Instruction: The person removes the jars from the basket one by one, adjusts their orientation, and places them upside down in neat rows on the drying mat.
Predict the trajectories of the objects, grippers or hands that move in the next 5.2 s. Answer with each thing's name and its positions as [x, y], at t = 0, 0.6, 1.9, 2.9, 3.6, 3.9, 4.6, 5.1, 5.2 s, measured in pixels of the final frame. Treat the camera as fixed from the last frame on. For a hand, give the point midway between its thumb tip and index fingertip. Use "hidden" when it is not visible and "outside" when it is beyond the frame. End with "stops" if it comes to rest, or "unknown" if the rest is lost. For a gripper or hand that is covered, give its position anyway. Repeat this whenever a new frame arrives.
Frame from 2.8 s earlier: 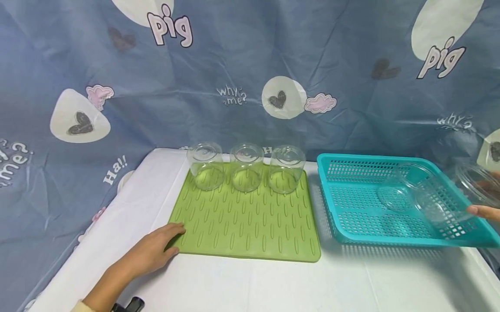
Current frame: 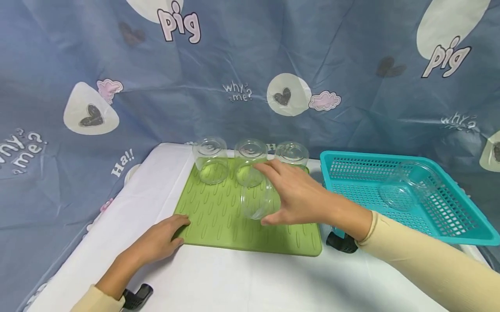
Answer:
clear plastic jar: [264, 196] [261, 204] [255, 221] [251, 224] [252, 216] [252, 204] [234, 192] [216, 189] [214, 190]
left hand: [183, 231] [220, 202] [240, 213] [226, 210] [198, 218] [181, 231] [171, 235] stops
right hand: [252, 193] [247, 202] [247, 220] [265, 228] [262, 216] [256, 203] [230, 187] [209, 184] [206, 184]

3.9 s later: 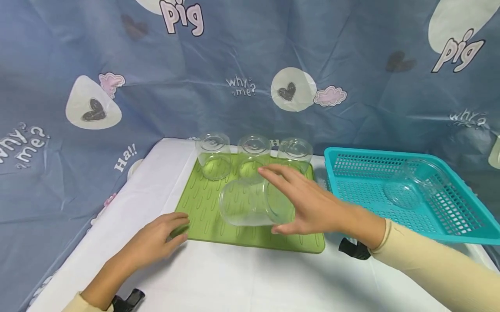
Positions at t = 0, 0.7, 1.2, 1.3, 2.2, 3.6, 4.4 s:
clear plastic jar: [255, 201] [237, 188] [219, 185] [217, 186] [205, 188] stops
left hand: [185, 227] [175, 231] [174, 231] [174, 231] [175, 231] [178, 231] [180, 228]
right hand: [260, 201] [233, 184] [212, 181] [210, 180] [195, 182] [187, 178] [267, 180]

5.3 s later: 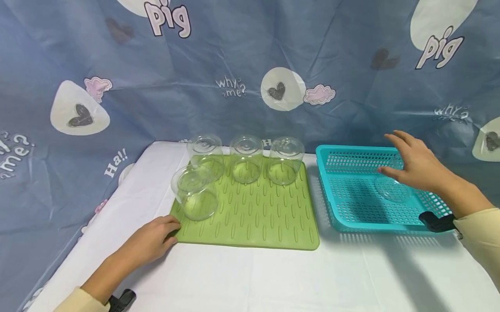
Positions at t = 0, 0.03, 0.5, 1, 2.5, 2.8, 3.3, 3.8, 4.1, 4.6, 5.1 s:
clear plastic jar: [402, 178] [402, 178] [402, 178] [402, 178] [408, 166] [409, 164] [408, 157] [397, 154] [388, 147] [363, 146] [324, 156]
right hand: [375, 153] [378, 153] [408, 159] [411, 168] [417, 154] [416, 151] [411, 144] [398, 140] [387, 135] [359, 137] [319, 153]

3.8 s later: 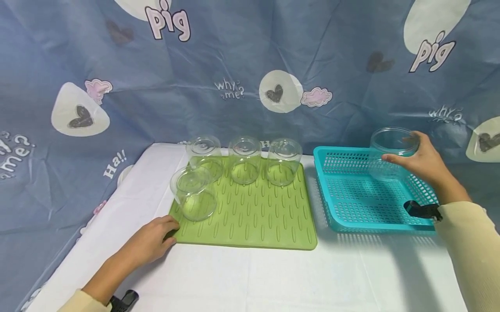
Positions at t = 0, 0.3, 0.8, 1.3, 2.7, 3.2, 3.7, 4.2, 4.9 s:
clear plastic jar: [391, 154] [383, 148] [358, 147] [320, 156] [280, 180] [281, 191] [278, 199] [279, 200] [286, 201]
left hand: [174, 234] [174, 234] [174, 234] [174, 235] [253, 181] [273, 188] [259, 195] [250, 193] [211, 226]
right hand: [393, 142] [383, 136] [355, 138] [316, 153] [275, 184] [267, 195] [276, 204] [288, 204] [296, 204]

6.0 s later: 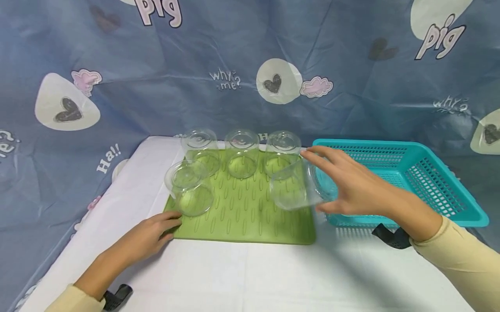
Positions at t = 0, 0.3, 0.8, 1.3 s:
clear plastic jar: [303, 185] [299, 182] [289, 188] [285, 194]
right hand: [302, 182] [297, 178] [284, 184] [275, 190]

